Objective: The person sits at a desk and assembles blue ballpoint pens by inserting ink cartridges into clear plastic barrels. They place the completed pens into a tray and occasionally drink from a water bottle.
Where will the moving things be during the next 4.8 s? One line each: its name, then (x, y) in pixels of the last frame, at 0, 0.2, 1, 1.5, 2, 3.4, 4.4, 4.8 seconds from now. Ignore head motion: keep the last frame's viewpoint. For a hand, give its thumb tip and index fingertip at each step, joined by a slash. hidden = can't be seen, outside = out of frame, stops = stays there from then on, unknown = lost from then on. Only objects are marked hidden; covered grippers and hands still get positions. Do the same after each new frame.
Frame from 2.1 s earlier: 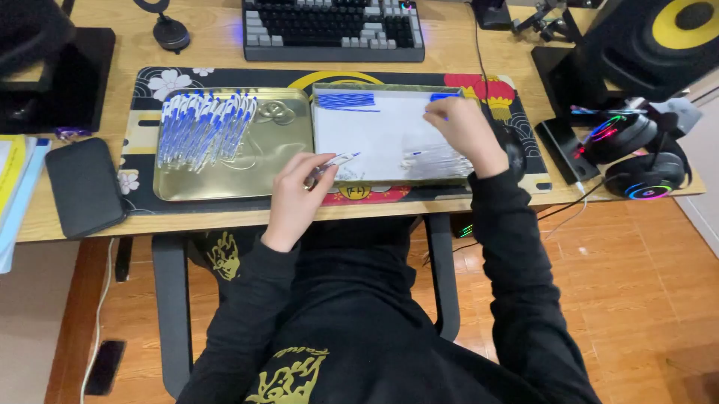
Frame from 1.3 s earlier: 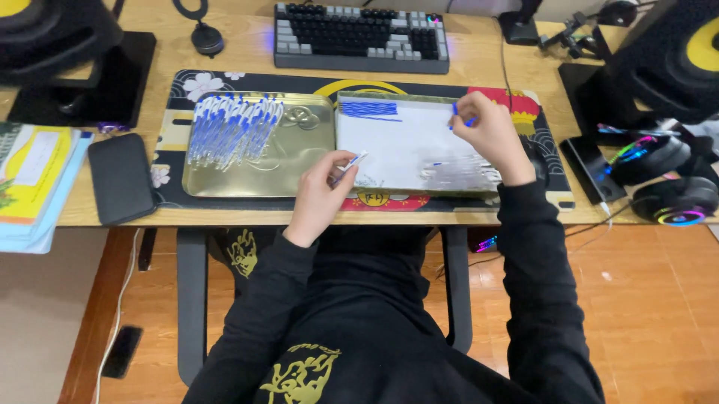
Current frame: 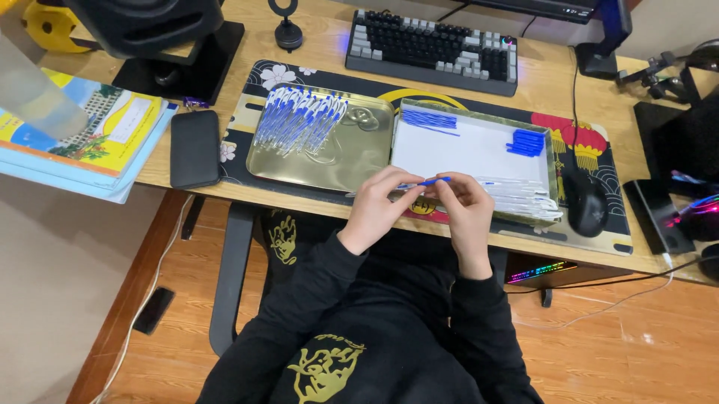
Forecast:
clear pen barrel with white clip: (402, 186) (404, 187) (410, 186) (405, 172) (410, 166) (411, 165) (336, 117) hidden
blue pen plunger: (435, 181) (434, 182) (430, 186) (432, 174) (442, 169) (445, 169) (356, 95) hidden
left hand: (422, 189)/(424, 181) (422, 188)/(424, 182) (421, 192)/(432, 169) (420, 179)/(411, 144) (425, 175)/(411, 163) (433, 172)/(418, 133) (340, 122)/(340, 112) (311, 109)/(302, 108)
right hand: (438, 183)/(438, 175) (447, 179)/(447, 168) (431, 185)/(432, 182) (435, 191)/(435, 171) (414, 204)/(405, 197) (430, 209)/(455, 166) (400, 229)/(383, 222) (422, 218)/(404, 211)

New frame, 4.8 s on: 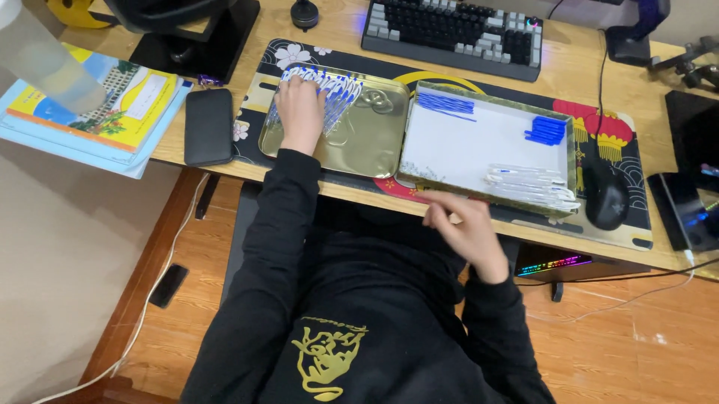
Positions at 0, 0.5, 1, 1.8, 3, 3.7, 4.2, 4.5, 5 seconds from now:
clear pen barrel with white clip: hidden hidden (521, 169) (515, 129) (408, 148) (419, 158) (413, 157) (412, 155) (407, 159)
left hand: (324, 90)/(315, 89) (347, 114)/(336, 102) (355, 116)/(343, 85) (396, 125)/(387, 89) (399, 161)/(396, 153) (411, 168)/(407, 161) (409, 167)/(405, 161) stops
right hand: (434, 205)/(416, 197) (537, 165)/(526, 162) (536, 169)/(528, 165) (514, 140)/(513, 127) (433, 151)/(428, 134) (445, 150)/(449, 139) (440, 152)/(441, 145) stops

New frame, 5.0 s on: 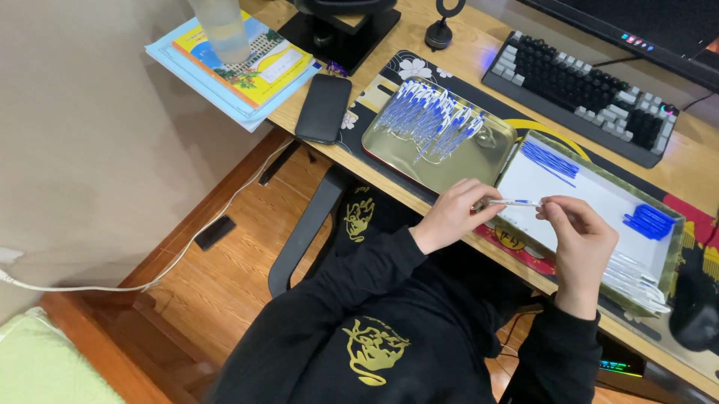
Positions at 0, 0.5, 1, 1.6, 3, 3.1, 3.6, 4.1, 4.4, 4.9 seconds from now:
clear pen barrel with white clip: (506, 202) (513, 207) (517, 207) (515, 204) (531, 193) (533, 196) (533, 194) (525, 197) (530, 202) (541, 205)
thin blue ink cartridge: (553, 173) (553, 173) (553, 173) hidden (641, 198) (643, 199) hidden hidden hidden hidden
blue pen plunger: hidden hidden hidden hidden hidden hidden hidden (638, 226) (649, 227) (601, 203)
left hand: (500, 210)/(498, 200) (504, 212)/(504, 204) (508, 211)/(507, 204) (510, 211)/(509, 202) (533, 198)/(547, 187) (534, 201)/(548, 190) (526, 200)/(543, 189) (521, 203)/(536, 192) (528, 207)/(544, 197) (536, 209)/(556, 199)
right hand: (546, 203)/(545, 201) (546, 206)/(551, 200) (552, 211)/(552, 207) (560, 182)/(567, 164) (648, 196)/(644, 182) (655, 196)/(656, 186) (580, 207)/(576, 198) (630, 233)/(629, 230) (623, 222)/(634, 215) (618, 202)/(630, 193)

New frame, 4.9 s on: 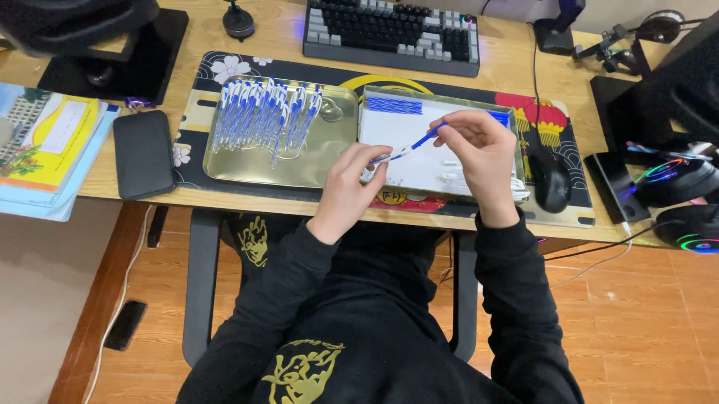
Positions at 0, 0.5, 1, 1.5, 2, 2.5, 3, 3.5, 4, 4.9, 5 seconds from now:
clear pen barrel with white clip: (384, 159) (381, 159) (384, 159) (391, 158) (390, 159) (396, 159) (384, 150) (371, 138) hidden hidden hidden
blue pen plunger: (428, 136) (426, 139) (427, 139) (431, 139) (433, 141) (416, 151) (410, 141) (395, 124) hidden hidden hidden
translucent water bottle with white flip lid: outside outside outside outside outside outside outside outside outside (125, 148) (253, 165)
left hand: (384, 164)/(392, 150) (383, 162)/(391, 148) (381, 164)/(391, 150) (382, 164)/(394, 151) (383, 164)/(395, 152) (387, 166)/(399, 154) (376, 159)/(386, 142) (368, 146)/(372, 133) (198, 66)/(155, 41) (173, 203)/(115, 143) (276, 248)/(243, 167)
right hand: (439, 129)/(444, 116) (437, 131)/(447, 124) (438, 134)/(444, 126) (440, 135)/(440, 126) (444, 137)/(441, 122) (420, 150)/(422, 140) (425, 166)/(430, 136) (417, 163)/(412, 135) (412, 178)/(401, 171) (355, 211)/(340, 186) (325, 252)/(310, 190)

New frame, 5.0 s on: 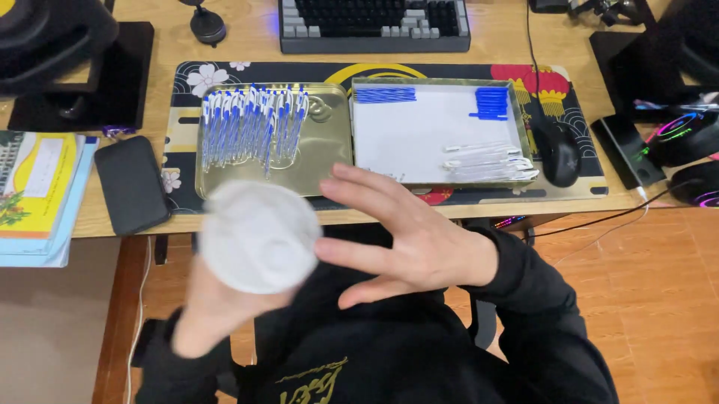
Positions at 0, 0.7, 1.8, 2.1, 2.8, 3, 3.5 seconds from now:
translucent water bottle with white flip lid: (256, 233) (497, 287) hidden hidden hidden hidden (487, 190)
left hand: (290, 283)/(243, 202) (426, 333)/(438, 212) (580, 24)/outside (607, 68)/outside (621, 85)/outside (541, 106)/(649, 98) (433, 313)/(460, 203)
right hand: (344, 296)/(320, 237) (502, 154)/(449, 139) (549, 182)/(558, 168) (529, 217)/(537, 204) unknown

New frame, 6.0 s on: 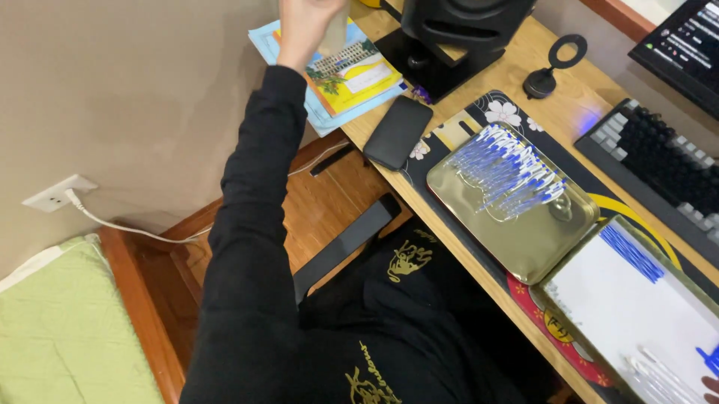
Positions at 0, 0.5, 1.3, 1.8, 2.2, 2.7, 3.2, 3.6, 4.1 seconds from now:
clear pen barrel with white clip: hidden hidden (663, 345) (551, 272) (553, 298) (549, 292) (571, 332) (576, 334) (573, 321)
right hand: (694, 362)/(693, 345) outside (662, 356)/(664, 342) (605, 328)/(601, 320) (583, 313)/(580, 308) (606, 332)/(607, 321) (611, 365)/(616, 359) (618, 369)/(619, 364) (595, 343)/(613, 312)

